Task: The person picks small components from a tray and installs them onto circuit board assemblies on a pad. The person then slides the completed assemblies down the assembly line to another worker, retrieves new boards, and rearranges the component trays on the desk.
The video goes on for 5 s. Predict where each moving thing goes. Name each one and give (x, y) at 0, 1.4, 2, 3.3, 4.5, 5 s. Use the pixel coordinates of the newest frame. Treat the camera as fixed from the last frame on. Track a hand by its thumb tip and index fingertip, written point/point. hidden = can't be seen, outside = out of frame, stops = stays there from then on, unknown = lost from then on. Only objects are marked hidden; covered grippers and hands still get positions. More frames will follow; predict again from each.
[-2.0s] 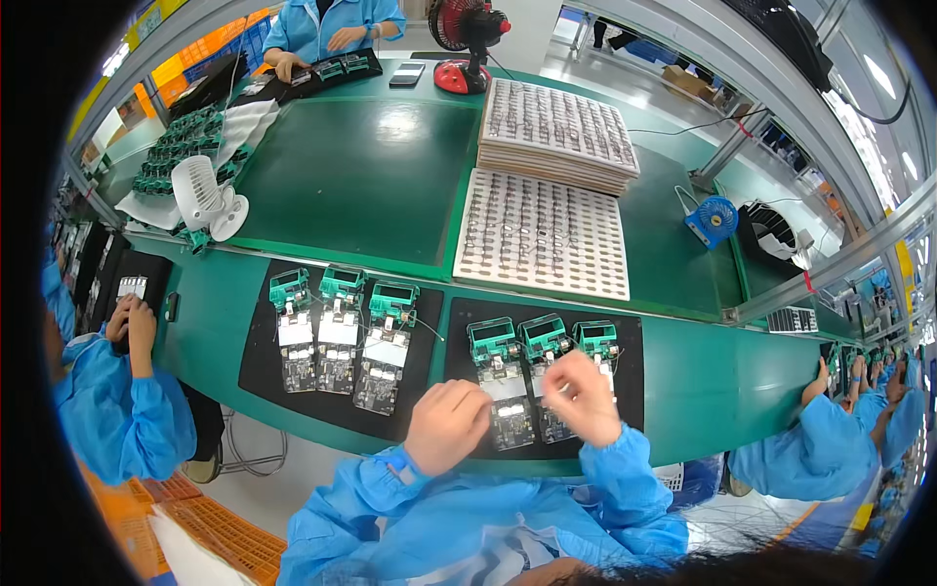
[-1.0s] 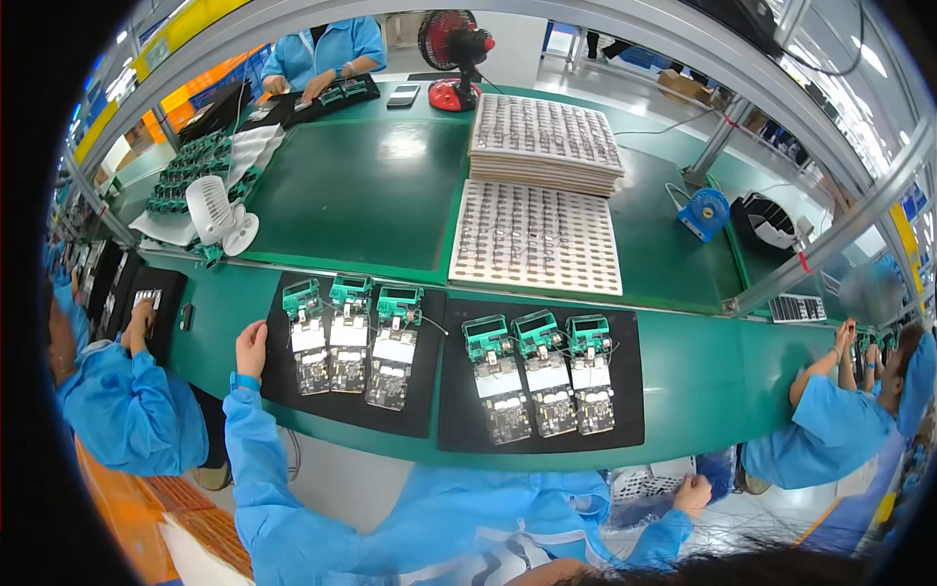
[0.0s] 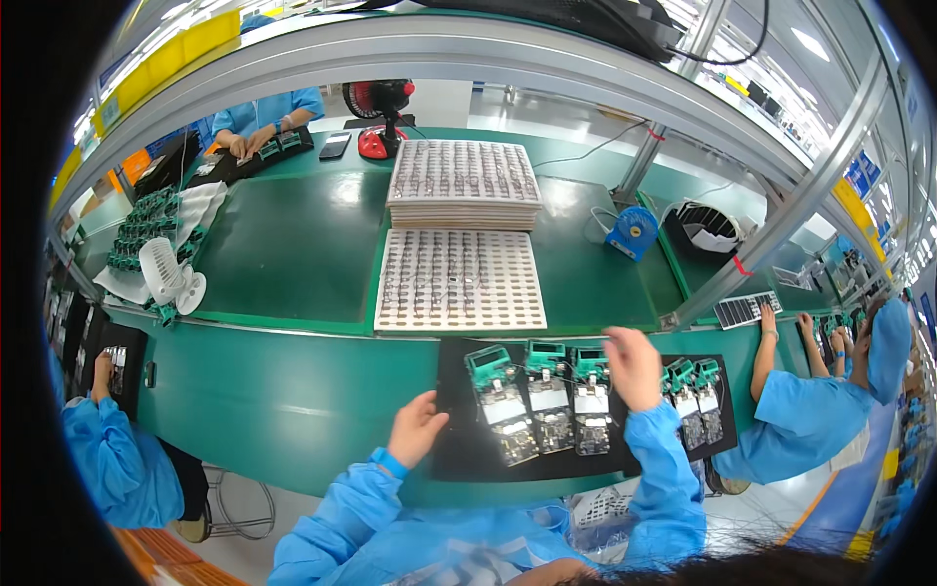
black pad with three circuit boards: (534, 410) (494, 416) stops
bunch of small wired components: hidden (502, 282) (502, 383) (547, 394) (498, 379) (495, 408)
left hand: (445, 418)/(435, 394) (391, 358)/(400, 331) (487, 389)/(496, 379) (523, 387)/(544, 368) (490, 375)/(496, 367) (487, 376)/(495, 365)
right hand: (610, 343)/(612, 331) (498, 277)/(502, 285) (513, 403)/(510, 407) (561, 395)/(547, 399) (502, 386)/(507, 391) (508, 402)/(497, 410)

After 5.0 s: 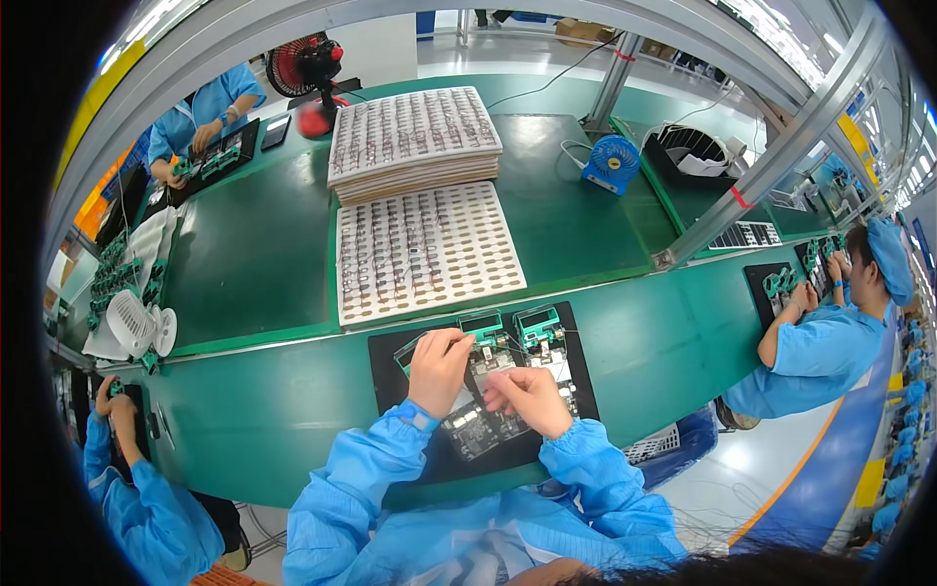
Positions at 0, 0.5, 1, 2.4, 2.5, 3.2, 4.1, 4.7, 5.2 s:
black pad with three circuit boards: (485, 391) (485, 391) (485, 391) (485, 391) (485, 391) (485, 391) (485, 391) (485, 391) (547, 377)
bunch of small wired components: (482, 385) (476, 390) (457, 390) (437, 368) (437, 368) hidden hidden hidden hidden
left hand: (467, 353)/(472, 340) (461, 358)/(472, 339) (450, 401)/(449, 389) (414, 388)/(417, 374) (412, 390)/(416, 373) (408, 387)/(419, 369) (411, 374)/(410, 370) (405, 413)/(410, 399) (450, 386)/(446, 366)
right hand: (494, 377)/(484, 386) (488, 382)/(478, 391) (470, 387)/(459, 385) (457, 380)/(455, 373) (470, 374)/(467, 366) (549, 328)/(555, 332) (499, 325)/(505, 326) (587, 405)/(589, 403) (649, 436)/(659, 426)

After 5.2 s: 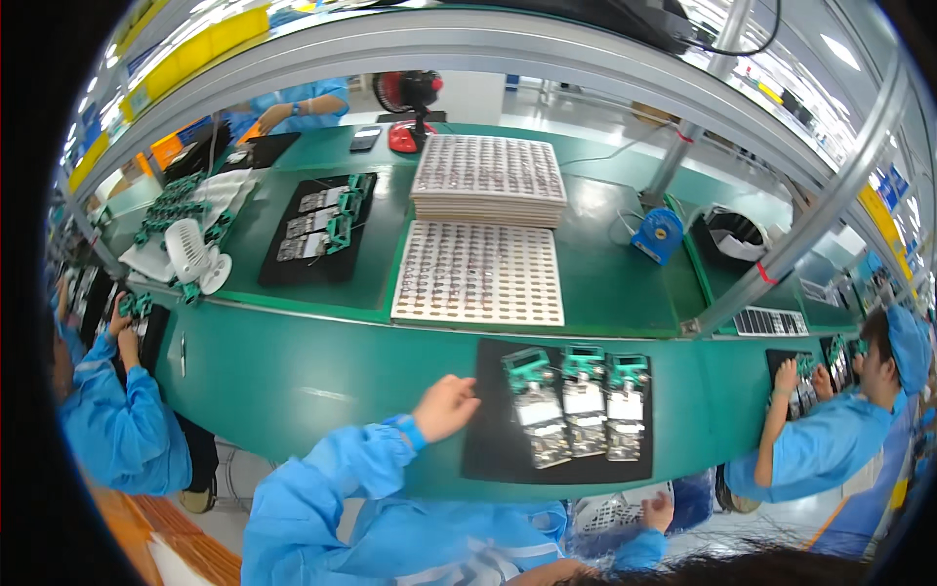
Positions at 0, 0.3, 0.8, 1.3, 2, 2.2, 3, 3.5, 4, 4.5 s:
black pad with three circuit boards: (564, 410) (675, 400) (800, 369) stops
black pad with three circuit boards: (319, 227) (319, 227) (319, 227) (323, 230) (315, 362) (344, 399) (488, 402) stops
bunch of small wired components: hidden hidden hidden hidden (529, 255) (516, 260) (555, 419) (527, 381) stops
left hand: (471, 402)/(472, 383) (614, 428)/(622, 401) (273, 286)/(265, 275) (273, 279)/(272, 285) (329, 446)/(331, 444) (395, 478)/(406, 480) (534, 424)/(544, 416) (519, 375)/(526, 361) stops
right hand: (646, 501)/(658, 493) (690, 494)/(703, 488) (608, 381)/(619, 378) (506, 258)/(528, 259) (529, 256)/(533, 260) (522, 260)/(518, 262) (565, 419)/(561, 425) (530, 394)/(526, 403) (532, 390)/(526, 395) (535, 388)/(530, 395)

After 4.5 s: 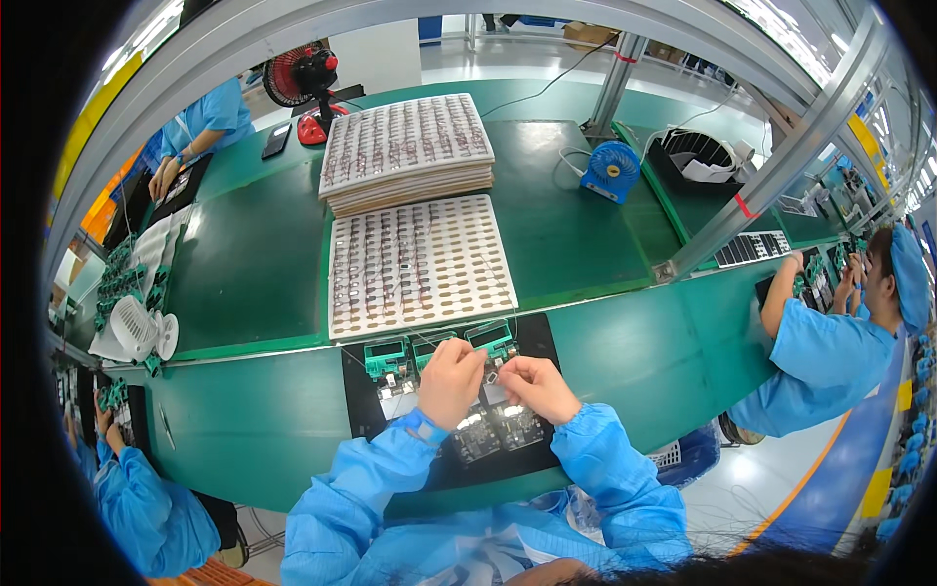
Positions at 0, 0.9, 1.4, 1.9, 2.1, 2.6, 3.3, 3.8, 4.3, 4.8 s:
bunch of small wired components: (492, 369) (439, 391) (438, 376) (444, 387) (448, 403) (394, 370) (395, 376) hidden hidden hidden
left hand: (481, 363)/(481, 355) (424, 394)/(430, 383) (429, 370)/(427, 362) (424, 387)/(431, 363) (419, 390)/(430, 360) (382, 370)/(384, 363) (382, 381)/(386, 366) (373, 386)/(383, 362) (367, 377)/(372, 362) (366, 376)/(371, 366)
right hand: (502, 376)/(498, 384) (448, 399)/(447, 405) (445, 386)/(452, 387) (451, 392)/(451, 393) (454, 404)/(453, 407) (401, 384)/(407, 384) (414, 383)/(412, 376) (487, 355)/(492, 356) (441, 367)/(447, 368) (430, 360)/(433, 364)

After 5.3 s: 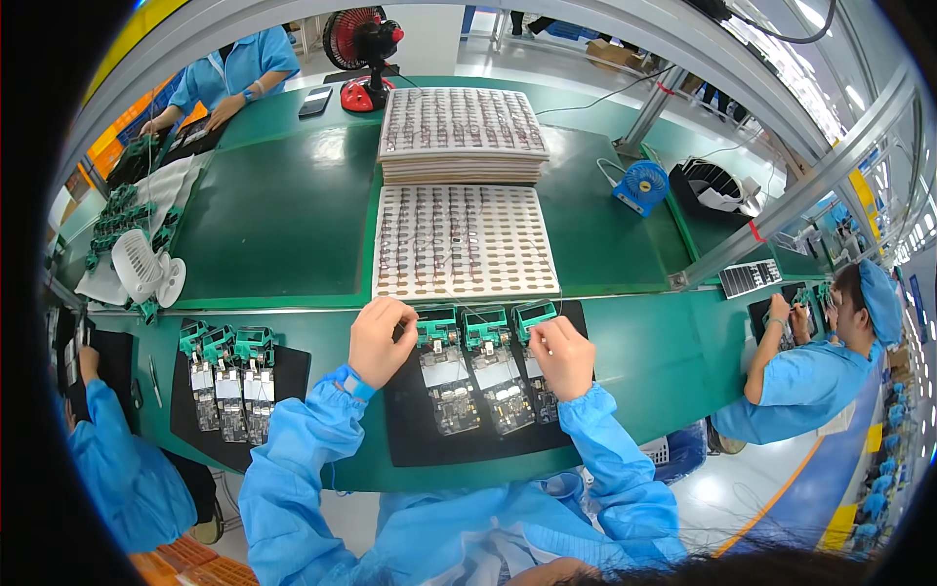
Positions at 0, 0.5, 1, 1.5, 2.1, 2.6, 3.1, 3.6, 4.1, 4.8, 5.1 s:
black pad with three circuit boards: (490, 382) (490, 382) (490, 382) (490, 382) (490, 382) (490, 382) (490, 382) (490, 382) (584, 382) (776, 319) (776, 319)
left hand: (410, 325)/(411, 322) (463, 342)/(465, 337) (487, 354)/(489, 349) (487, 357)/(490, 353) (512, 345)/(522, 333) (508, 340)/(511, 335) (517, 325)/(519, 323) (386, 367)/(389, 357) (464, 367)/(464, 351) (582, 399)/(595, 372) (205, 395)/(198, 379)
right hand: (537, 332)/(543, 335) (547, 328)/(551, 327) (522, 336)/(530, 341) (550, 329)/(555, 332) (541, 364)/(549, 362) (545, 360)/(546, 350) (535, 343)/(536, 334) (695, 416)/(695, 410) (665, 448)/(671, 440) (658, 372)/(649, 370) (632, 423)/(630, 431)

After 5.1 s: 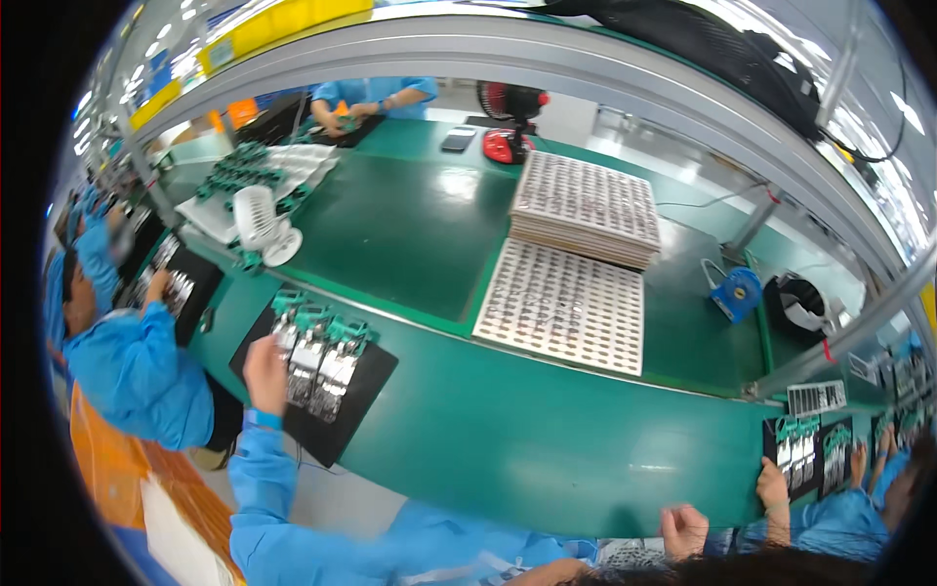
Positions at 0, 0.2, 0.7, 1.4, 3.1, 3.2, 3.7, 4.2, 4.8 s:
black pad with three circuit boards: (316, 371) (306, 377) (359, 395) (576, 442) stops
bunch of small wired components: hidden hidden hidden (601, 282) (624, 433) (624, 433) (625, 409) (626, 410) (611, 433)
left hand: (275, 353)/(275, 337) (239, 339)/(232, 331) (266, 384)/(267, 371) (493, 435)/(494, 410) (613, 430)/(615, 423) (614, 429)/(616, 422) (622, 400)/(625, 397) (609, 414)/(627, 401) (598, 432)/(605, 419)
right hand: (663, 514)/(658, 521) (633, 437)/(635, 434) (547, 431)/(546, 429) (601, 276)/(604, 277) (625, 457)/(624, 458) (626, 455)/(625, 457) (627, 425)/(623, 430) (629, 424)/(623, 427) (617, 435)/(610, 438)

